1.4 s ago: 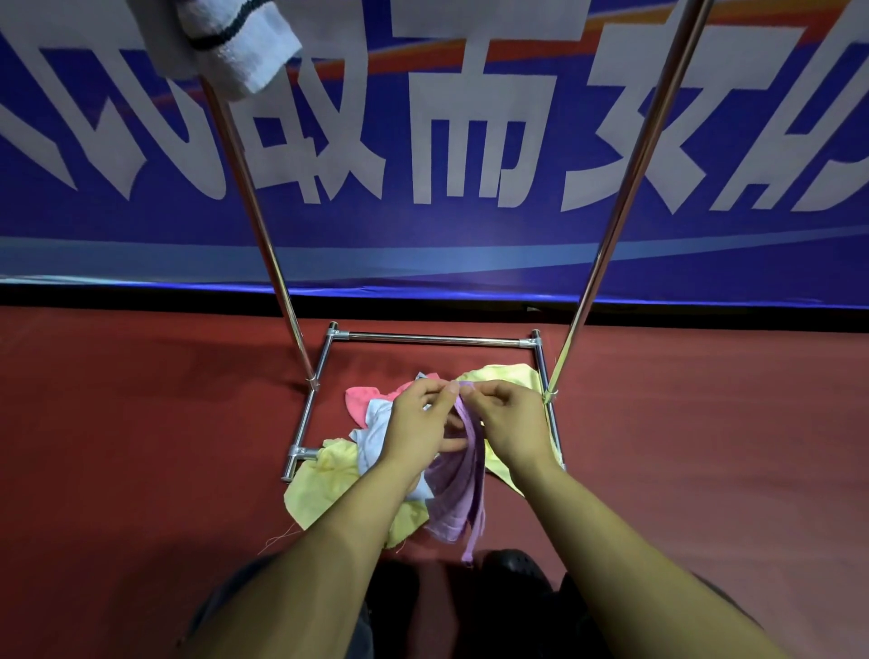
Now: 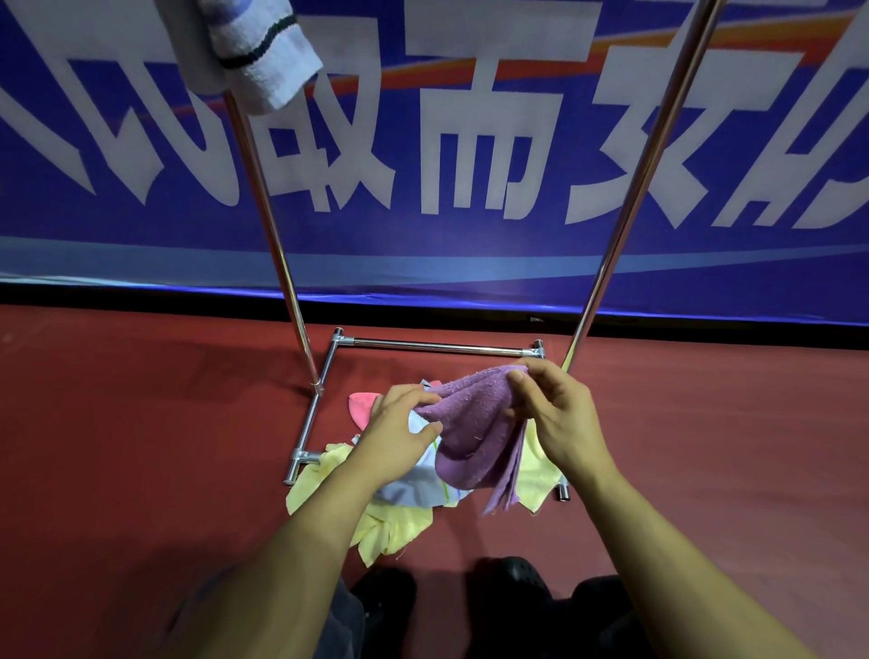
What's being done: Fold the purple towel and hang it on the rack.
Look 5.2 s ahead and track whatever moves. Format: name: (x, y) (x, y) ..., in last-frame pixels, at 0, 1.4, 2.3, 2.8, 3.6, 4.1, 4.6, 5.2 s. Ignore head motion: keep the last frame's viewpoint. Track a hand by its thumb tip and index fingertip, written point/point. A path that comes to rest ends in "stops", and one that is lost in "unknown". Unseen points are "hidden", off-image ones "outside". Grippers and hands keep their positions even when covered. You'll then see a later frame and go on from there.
purple towel: (479, 429) (475, 445) (487, 468) (455, 484) (462, 491) (469, 456) (459, 454) (468, 436)
left hand: (434, 425)/(440, 401) (429, 397)/(428, 393) (450, 456)/(460, 418) (446, 449)/(447, 407) (430, 431)/(440, 404) (460, 420)/(448, 414) (478, 415)/(469, 378) (481, 388)/(466, 399)
right hand: (515, 373)/(505, 375) (540, 374)/(531, 381) (505, 403)/(499, 414) (463, 438)/(460, 438) (456, 442)/(463, 437) (491, 400)/(488, 406) (484, 391)/(474, 388) (453, 440)/(458, 405)

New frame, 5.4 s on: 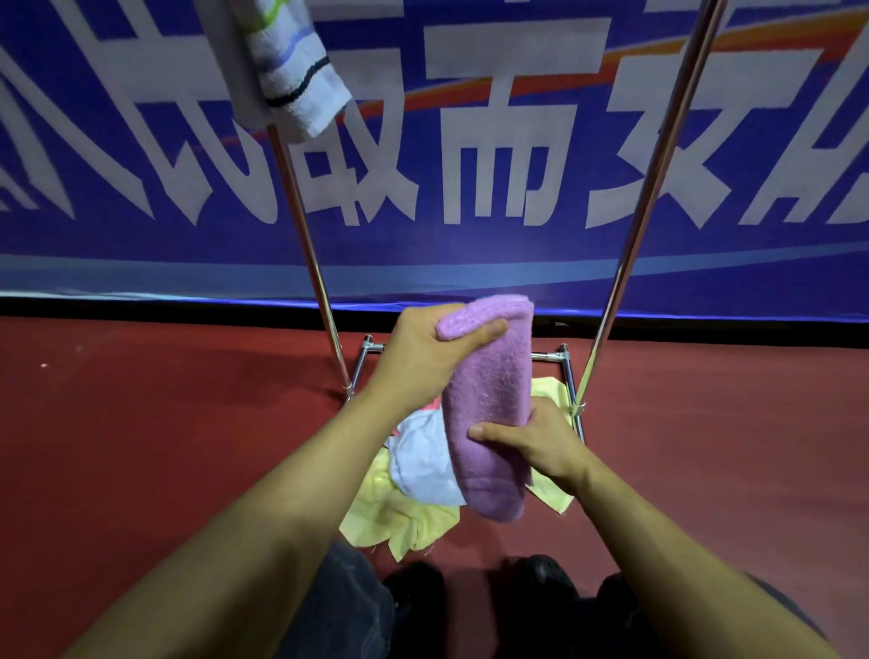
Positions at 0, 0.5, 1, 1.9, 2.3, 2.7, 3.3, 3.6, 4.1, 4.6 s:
purple towel: (489, 401) (494, 361) (483, 385) (501, 455) (498, 462) (497, 460) (475, 435) (468, 424) (473, 435) (461, 354)
left hand: (495, 329)/(477, 347) (533, 243)/(523, 249) (489, 244)/(481, 250) (452, 366)/(502, 384) (494, 401)/(500, 399) (488, 400)/(496, 403) (453, 380)/(463, 383) (444, 371)/(453, 376) (462, 377)/(478, 385) (433, 311)/(449, 302)
right hand: (472, 432)/(485, 426) (487, 457)/(493, 441) (503, 415)/(527, 330) (505, 398)/(505, 347) (493, 397)/(493, 356) (501, 390)/(497, 357) (471, 457)/(465, 442) (470, 435)/(476, 413) (474, 408)/(462, 416) (470, 316)/(455, 323)

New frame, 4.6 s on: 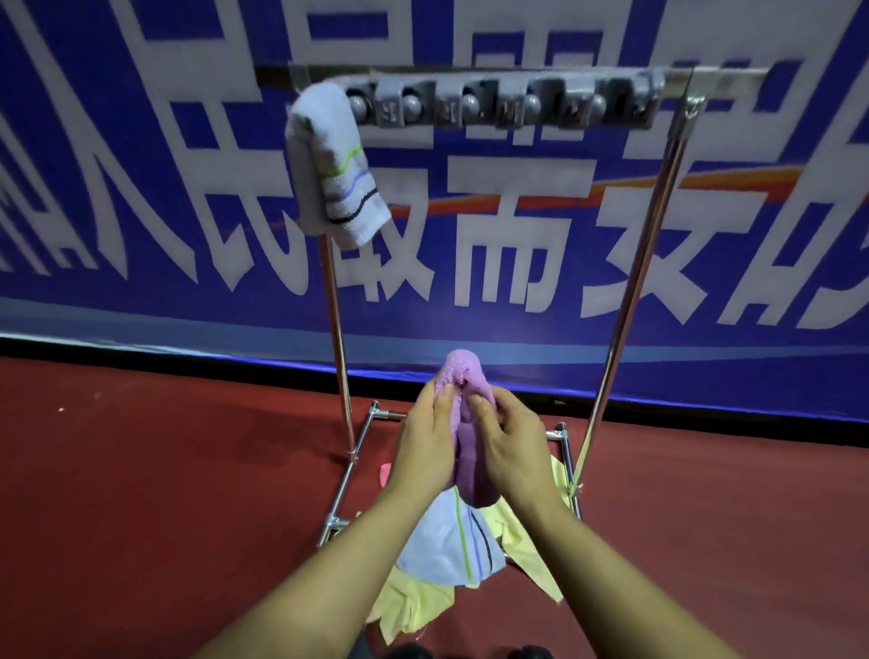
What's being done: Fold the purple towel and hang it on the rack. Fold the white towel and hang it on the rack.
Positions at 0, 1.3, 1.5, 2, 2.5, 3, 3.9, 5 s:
purple towel: (466, 425) (376, 106) (382, 136) (381, 142) (389, 162) stops
bluish-white striped towel: (449, 541) (449, 541) (449, 541) (449, 541) (449, 541) (449, 541) (438, 464) (463, 387)
left hand: (446, 389)/(460, 381) (337, 85)/(349, 93) (357, 125)/(370, 123) (350, 142)/(382, 151) (428, 383)/(419, 365) (427, 514)/(419, 504) (431, 544)/(427, 537) (464, 498)/(440, 446)
right hand: (476, 395)/(464, 400) (408, 87)/(401, 87) (406, 122)/(396, 118) (409, 127)/(398, 131) (454, 376)/(458, 356) (465, 530)/(464, 516) (459, 535)/(469, 547) (464, 435)/(462, 427)

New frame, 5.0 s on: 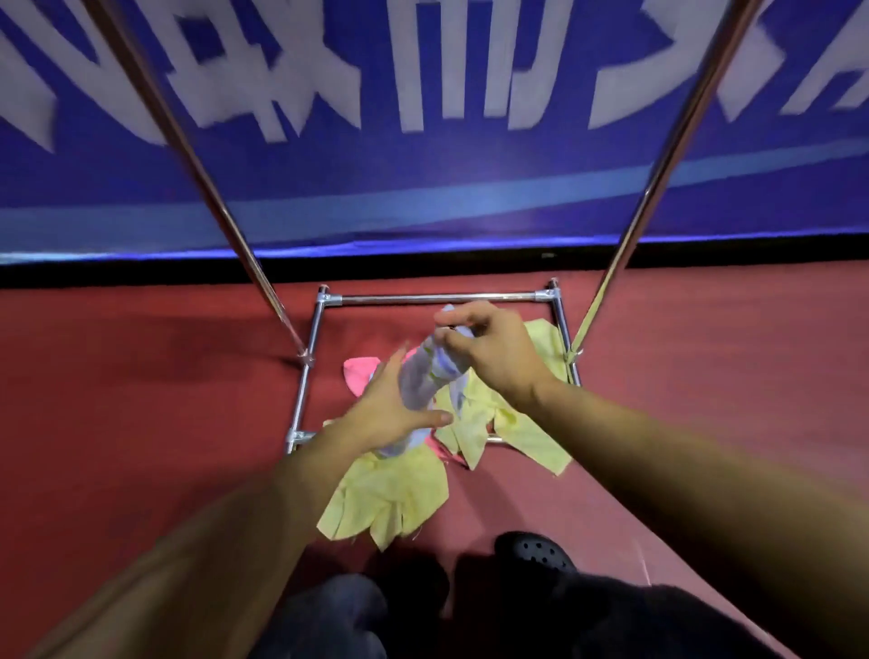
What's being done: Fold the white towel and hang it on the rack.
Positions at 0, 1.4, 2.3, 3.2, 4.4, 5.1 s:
right hand: (440, 336)/(437, 324) outside/(659, 552) outside unknown

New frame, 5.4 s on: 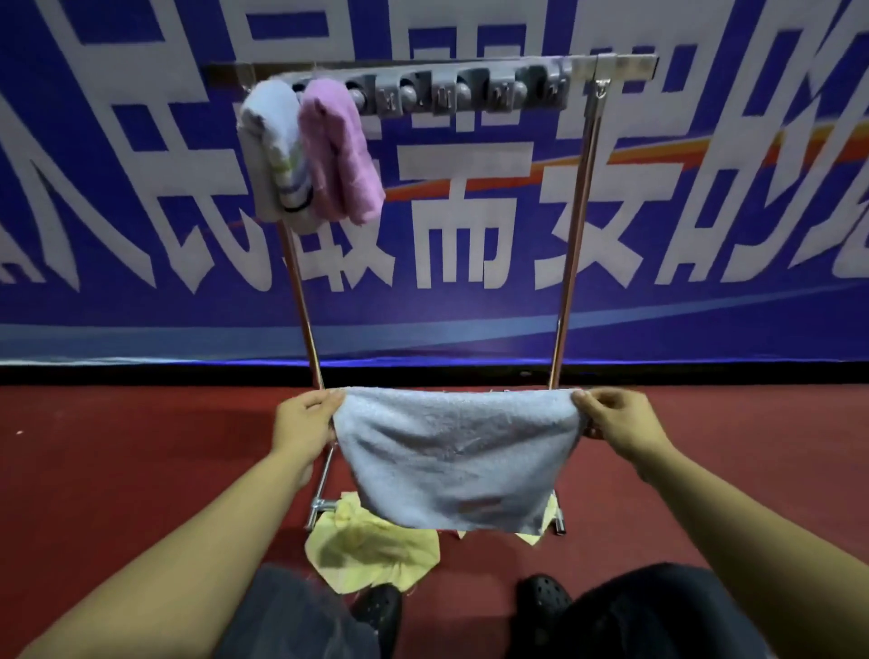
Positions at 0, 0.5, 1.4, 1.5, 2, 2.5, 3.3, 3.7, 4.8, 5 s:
bluish-white striped towel: (458, 454) (450, 482) (440, 471) (442, 473) (451, 461) (459, 451) (467, 444) (454, 446) (494, 477) (486, 476)
left hand: (342, 397)/(346, 398) (357, 435)/(356, 441) (438, 409)/(438, 412) (441, 408)/(441, 411) (411, 386)/(451, 407) (403, 424)/(419, 399) (427, 423)/(419, 425) (414, 403)/(410, 395) (456, 473)/(477, 435) (449, 455)/(459, 426)
right hand: (575, 393)/(569, 407) (536, 417)/(536, 430) (444, 406)/(439, 417) (446, 404)/(440, 412) (448, 404)/(453, 409) (466, 390)/(463, 398) (509, 384)/(505, 396) (512, 384)/(504, 390) (514, 403)/(510, 413) (498, 409)/(497, 421)

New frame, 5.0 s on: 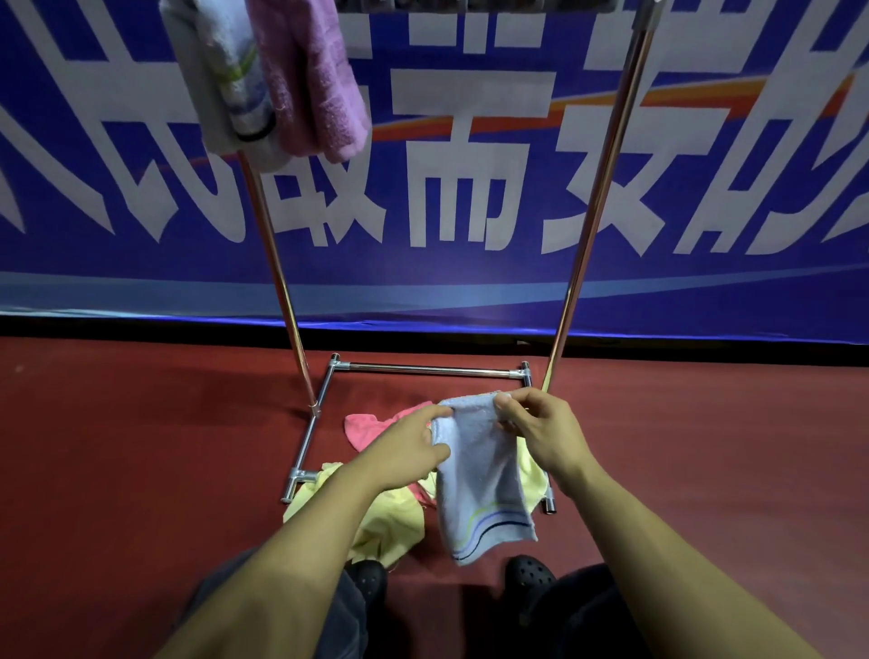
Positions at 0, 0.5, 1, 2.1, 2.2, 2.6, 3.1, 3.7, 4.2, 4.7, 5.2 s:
bluish-white striped towel: (481, 473) (447, 489) (454, 484) (451, 458) (457, 459) (462, 451) (451, 369) (471, 376) (451, 424) (456, 471) (462, 455)
left hand: (438, 447)/(452, 413) (439, 440)/(443, 403) (435, 438)/(443, 404) (464, 409)/(461, 400) (463, 402)/(458, 410) (469, 378)/(462, 386) (456, 240)/(451, 254) (483, 258)/(476, 275) (425, 284)/(419, 298) (432, 386)/(421, 389) (412, 356)/(469, 382)
right hand: (498, 396)/(496, 410) (452, 429)/(448, 436) (442, 444)/(450, 431) (487, 381)/(476, 387) (489, 380)/(475, 381) (449, 428)/(449, 401) (441, 464)/(447, 454) (460, 416)/(466, 373) (452, 423)/(477, 329) (456, 407)/(440, 390) (472, 389)/(464, 349)

